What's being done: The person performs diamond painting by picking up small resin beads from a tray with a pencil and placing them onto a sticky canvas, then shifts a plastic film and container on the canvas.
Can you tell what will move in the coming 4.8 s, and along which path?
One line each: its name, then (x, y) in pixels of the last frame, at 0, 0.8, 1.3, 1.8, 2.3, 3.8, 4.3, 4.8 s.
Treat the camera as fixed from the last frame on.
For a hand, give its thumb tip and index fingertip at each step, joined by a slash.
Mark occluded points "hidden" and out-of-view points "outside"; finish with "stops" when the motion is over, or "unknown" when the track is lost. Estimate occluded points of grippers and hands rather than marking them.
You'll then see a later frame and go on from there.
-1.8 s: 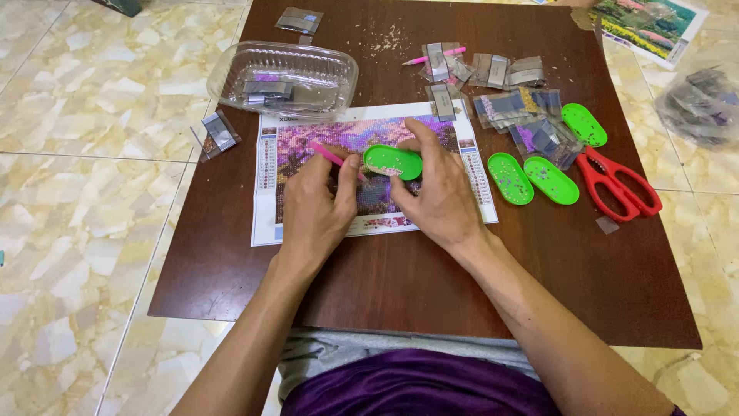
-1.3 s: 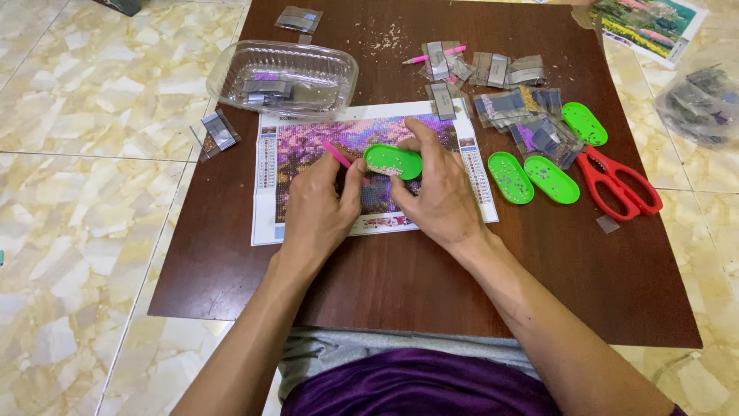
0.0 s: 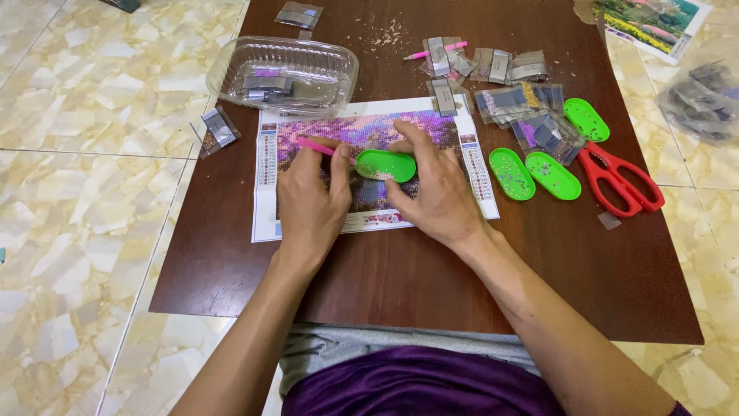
pink diamond painting pen: (327, 151) (332, 151) (339, 157) (341, 156) (329, 153) (273, 146) (298, 151) (295, 151)
green oval bead tray: (386, 165) (384, 167) (395, 156) (395, 157) (393, 158) (342, 166) stops
left hand: (338, 147)/(342, 148) (345, 149)/(346, 151) (353, 154)/(355, 161) (355, 155)/(356, 165) (342, 146)/(347, 154) (286, 140)/(294, 143) (313, 151)/(314, 154) (311, 150)/(311, 156)
right hand: (390, 182)/(394, 119) (390, 185)/(391, 121) (400, 173)/(410, 112) (399, 173)/(410, 111) (397, 176)/(405, 116) (349, 185)/(346, 122) stops

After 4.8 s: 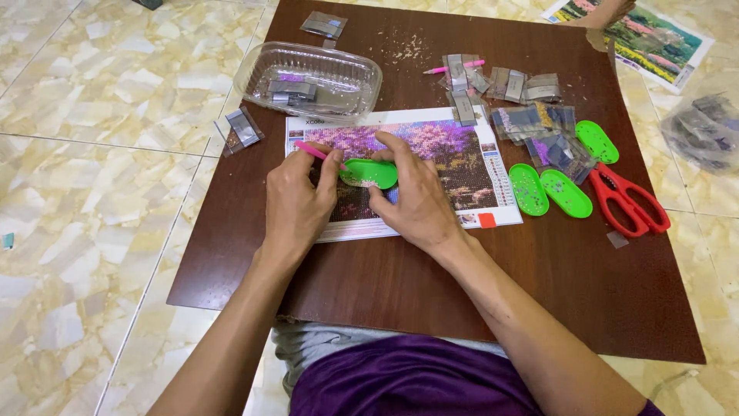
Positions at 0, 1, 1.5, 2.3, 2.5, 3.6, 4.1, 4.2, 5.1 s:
pink diamond painting pen: (321, 155) (319, 157) (327, 158) (327, 160) (330, 163) (305, 156) (312, 157) stops
left hand: (336, 154)/(336, 161) (332, 158)/(332, 166) (340, 163)/(341, 168) (342, 157)/(343, 162) (348, 162)/(347, 165) (321, 150)/(322, 159) (326, 154)/(326, 170) stops
right hand: (372, 191)/(375, 131) (382, 184)/(394, 128) (380, 185)/(392, 126) (371, 194)/(375, 135) (371, 193)/(373, 134) (376, 189)/(384, 130) (376, 189)/(384, 131) (377, 189)/(385, 131) (372, 192)/(376, 131)

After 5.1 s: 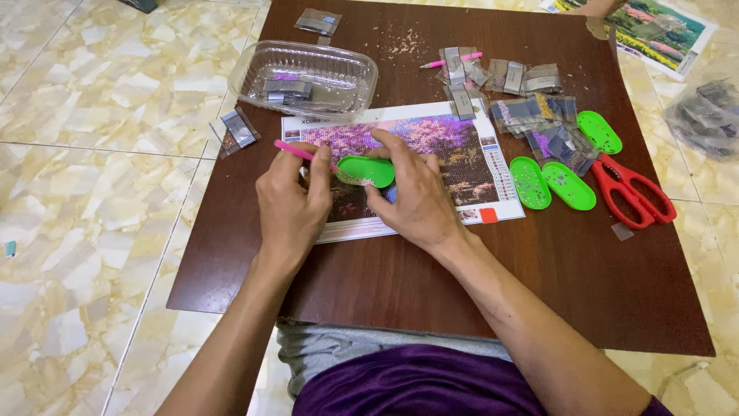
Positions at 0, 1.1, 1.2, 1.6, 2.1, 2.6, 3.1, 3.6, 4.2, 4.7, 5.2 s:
pink diamond painting pen: (306, 156) (313, 154) (316, 154) (305, 155) (315, 157) (316, 158) (316, 158) (308, 158) (314, 156) (266, 150) (252, 153)
left hand: (323, 151)/(324, 156) (323, 156)/(327, 168) (327, 156)/(327, 168) (324, 151)/(323, 155) (332, 156)/(332, 163) (332, 155)/(332, 165) (333, 156)/(330, 163) (322, 152)/(325, 163) (328, 156)/(327, 169) (271, 141)/(286, 154) (263, 139)/(280, 156)

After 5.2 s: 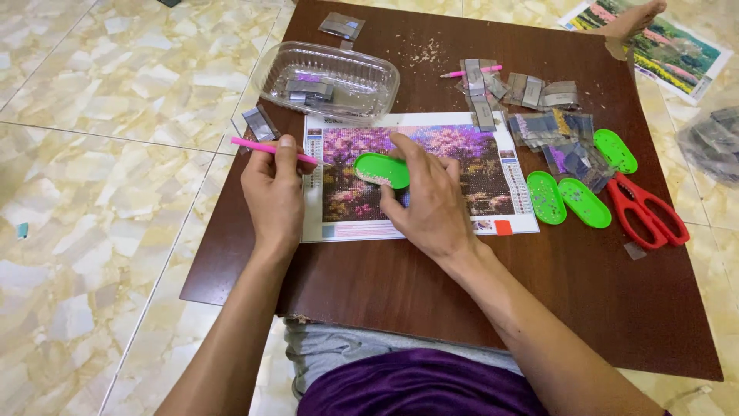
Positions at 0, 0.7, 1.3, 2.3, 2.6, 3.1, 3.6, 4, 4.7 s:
pink diamond painting pen: (275, 150) (315, 157) (320, 158) (319, 159) (319, 159) (316, 159) (300, 166) (312, 166) (327, 161)
green oval bead tray: (381, 170) (365, 177) stops
left hand: (287, 138)/(302, 155) (334, 154)/(335, 164) (337, 157)/(335, 167) (337, 156)/(336, 166) (340, 156)/(337, 166) (335, 154)/(334, 163) (312, 156)/(319, 173) (330, 165)/(328, 176) (344, 167)/(335, 178)
right hand: (386, 190)/(392, 135) (369, 197)/(371, 139) stops

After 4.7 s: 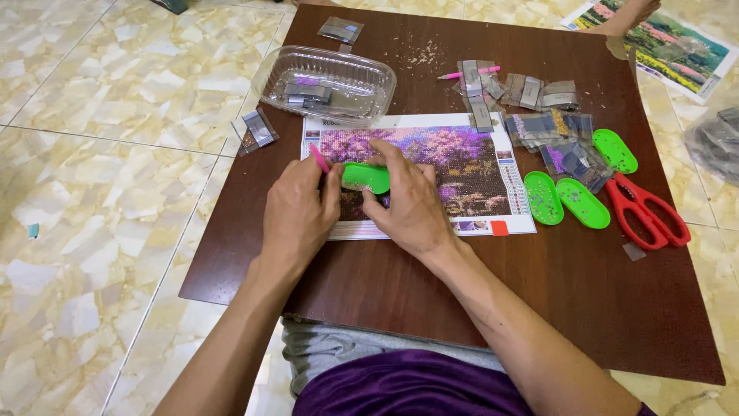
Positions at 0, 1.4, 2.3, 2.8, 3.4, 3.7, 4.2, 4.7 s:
pink diamond painting pen: (322, 163) (306, 166) (314, 169) (314, 169) (309, 168) (312, 168) (315, 168) (307, 167)
left hand: (339, 169)/(330, 180) (326, 160)/(322, 169) (329, 167)/(327, 174) (330, 168)/(327, 175) (328, 165)/(326, 171) (330, 168)/(328, 174) (334, 167)/(329, 174) (327, 163)/(325, 169)

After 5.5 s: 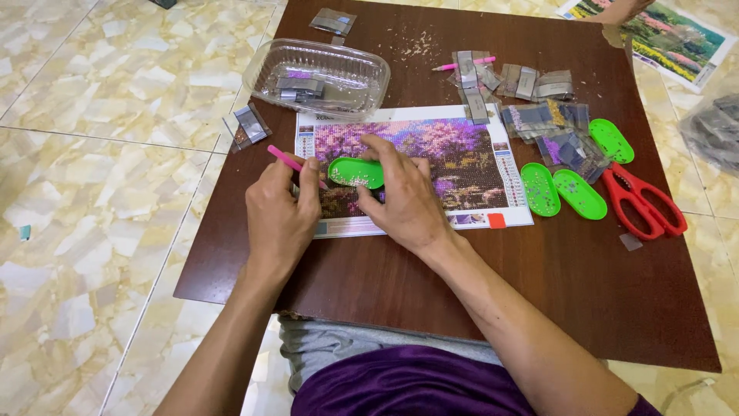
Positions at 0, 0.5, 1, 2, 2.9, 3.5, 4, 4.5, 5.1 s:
pink diamond painting pen: (296, 166) (304, 166) (293, 166) (290, 165) (302, 165) (288, 166) (295, 169) (300, 168) (279, 168)

